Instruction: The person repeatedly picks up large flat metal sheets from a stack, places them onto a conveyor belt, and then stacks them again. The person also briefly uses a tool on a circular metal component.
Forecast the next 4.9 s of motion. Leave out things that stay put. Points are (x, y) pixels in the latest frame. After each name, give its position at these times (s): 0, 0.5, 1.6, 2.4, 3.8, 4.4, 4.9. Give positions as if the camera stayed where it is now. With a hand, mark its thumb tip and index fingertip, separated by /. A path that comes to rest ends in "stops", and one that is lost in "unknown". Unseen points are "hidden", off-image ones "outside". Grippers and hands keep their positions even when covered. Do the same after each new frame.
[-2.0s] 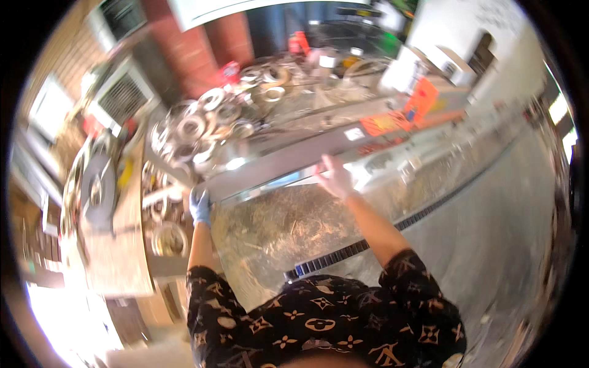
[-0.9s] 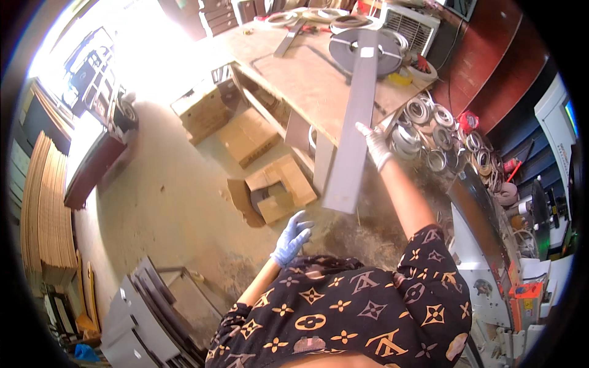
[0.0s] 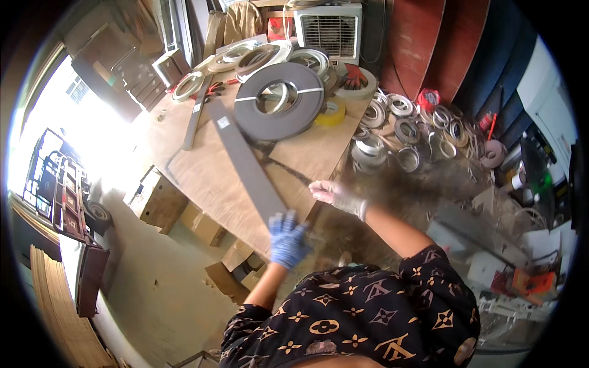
long grey board with white label: (248, 170) (228, 151) (228, 151) hidden hidden hidden hidden
large grey roll of edge banding: (279, 100) (277, 100) (342, 70) (487, 117) (543, 164) (544, 166) (544, 171)
white binding strap: (247, 98) (243, 101) (297, 52) (482, 100) (548, 163) (549, 168) (545, 179)
white binding strap: (311, 90) (306, 91) (381, 77) (503, 132) (545, 162) stops
left hand: (311, 244)/(307, 220) (267, 137)/(273, 140) (289, 128)/(289, 122) (464, 101)/(463, 108) (529, 146)/(532, 148) (505, 151)/(504, 155) (507, 162)/(505, 164)
right hand: (315, 196)/(310, 188) (349, 144)/(343, 141) (382, 96)/(371, 88) (499, 145)/(495, 150) (532, 164)/(538, 169) (531, 157)/(539, 166) (535, 159)/(539, 167)

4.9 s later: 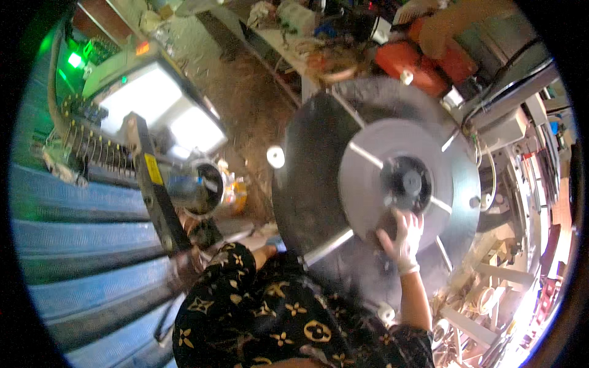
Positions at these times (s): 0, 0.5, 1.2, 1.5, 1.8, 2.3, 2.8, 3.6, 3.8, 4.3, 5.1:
large grey roll of edge banding: (397, 185) (399, 180) (402, 196) (403, 191) (404, 197) (405, 195) (399, 181) stops
scissors with red and yellow handles: hidden (316, 59) (316, 59) (316, 59) (319, 65) (336, 32) (370, 162) (345, 180) (348, 177) (353, 163) (403, 235)
white binding strap: (365, 155) (366, 149) (371, 173) (374, 175) (375, 190) (370, 167) (379, 110) stops
white binding strap: (442, 204) (441, 201) (440, 205) (441, 207) (444, 208) (447, 211) (441, 190) stops
left hand: (293, 241)/(290, 238) (277, 219)/(275, 217) (290, 97)/(286, 90) (305, 73)/(303, 65) (314, 73)/(311, 68) (315, 45)/(322, 51) (324, 152)/(335, 155) (364, 153)/(367, 149) (363, 156)/(370, 149) (366, 150)/(374, 144) (354, 110)/(365, 103)
right hand: (379, 231)/(397, 208) (381, 224)/(396, 210) (389, 223)/(395, 220) (382, 212)/(392, 211) (383, 219)/(393, 220) (380, 215)/(392, 209) (345, 148)/(379, 176) (338, 181)/(336, 188) (346, 178)/(339, 185) (353, 164)/(341, 167) (399, 228)/(396, 238)

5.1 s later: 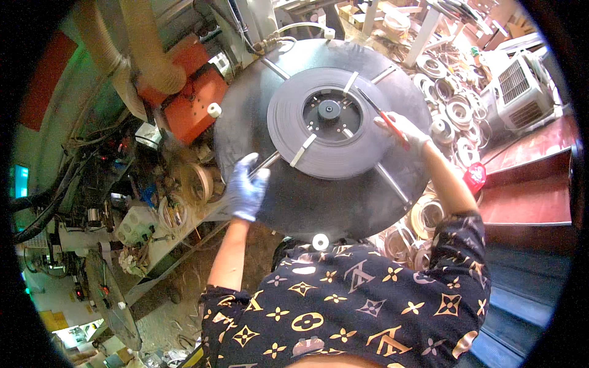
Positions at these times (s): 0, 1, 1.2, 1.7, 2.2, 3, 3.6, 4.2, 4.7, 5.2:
scissors with red and yellow handles: (382, 117) (349, 109) (350, 141) (363, 141) (357, 146) (376, 148) (229, 185) (167, 205) stops
white binding strap: (303, 151) (303, 147) (278, 171) (259, 153) (243, 137) (233, 156) hidden hidden hidden hidden
white binding strap: (351, 83) (351, 83) (351, 83) (351, 83) (343, 80) (227, 158) hidden hidden hidden hidden
short dark strip of edge banding: hidden hidden hidden hidden hidden hidden hidden hidden (147, 167) (188, 214)
left hand: (266, 169)/(255, 158) (298, 159)/(290, 155) (268, 168)/(275, 169) (276, 139)/(261, 113) (347, 90)/(340, 90) (247, 168)/(239, 163) (219, 280)/(218, 279) (249, 303)/(253, 303) (242, 283)/(246, 282) (200, 278)/(202, 277)
right hand: (376, 121)/(380, 122) (344, 120)/(348, 109) (350, 150)/(356, 133) (353, 154)/(368, 133) (351, 157)/(369, 136) (365, 151)/(376, 129) (218, 202)/(216, 190) (134, 174)/(127, 164) (159, 167)/(163, 163) (206, 225)/(203, 222)

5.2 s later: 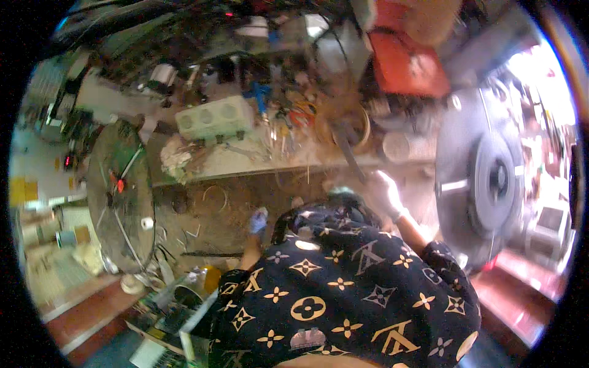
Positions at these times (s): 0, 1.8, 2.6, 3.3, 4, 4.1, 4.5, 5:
left hand: (263, 213)/(263, 210) (277, 180)/(272, 175) (175, 71)/(170, 71) (176, 74)/(171, 77) (177, 73)/(171, 75) (177, 73)/(171, 77) (181, 77)/(175, 78) (177, 78)/(171, 77)
right hand: (369, 185)/(368, 181) (448, 152)/(447, 150) (285, 31)/(287, 28) (280, 29)/(285, 27) (285, 32)/(289, 26) (291, 31)/(295, 25) (289, 30)/(281, 16) (282, 29)/(279, 19)

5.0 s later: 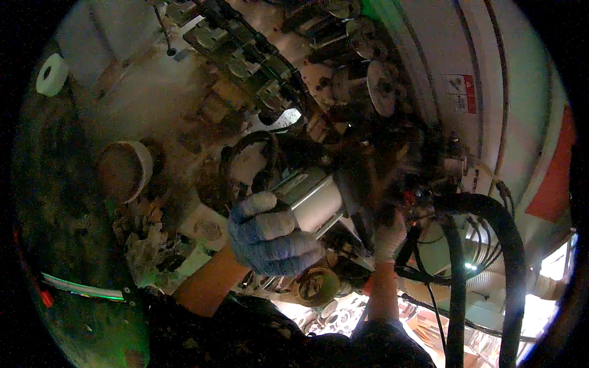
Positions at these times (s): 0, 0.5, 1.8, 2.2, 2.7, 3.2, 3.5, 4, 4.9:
left hand: (308, 245)/(312, 246) (304, 252)/(307, 254) (305, 245)/(293, 243) (253, 345)/(257, 336) (223, 298)/(222, 291) (271, 319)/(268, 314) (326, 352)/(325, 347) (363, 363)/(372, 360) (382, 343)/(388, 340)
right hand: (382, 218)/(391, 207) (384, 220)/(391, 212) (314, 316)/(321, 306) (275, 346)/(274, 336) (256, 353)/(253, 351) (288, 355)/(285, 353) (295, 359)/(292, 357) (295, 366)/(297, 362) (322, 356)/(320, 354)

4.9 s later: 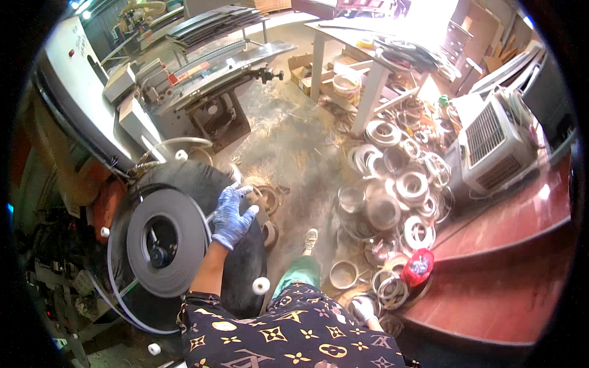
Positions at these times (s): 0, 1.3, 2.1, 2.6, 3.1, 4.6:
long grey board with white label: (354, 29) (354, 29) (346, 29) (304, 24) (249, 23) (266, 59)
left hand: (252, 209)/(246, 189) (320, 71)/(318, 67) (299, 36)/(296, 35) (303, 34)/(300, 37) (239, 31)/(240, 34) (311, 47)/(323, 52)
right hand: (353, 302)/(352, 300) (335, 80)/(334, 80) (338, 35)/(333, 27) (304, 24)/(300, 19) (272, 29)/(261, 24) (264, 60)/(255, 60)

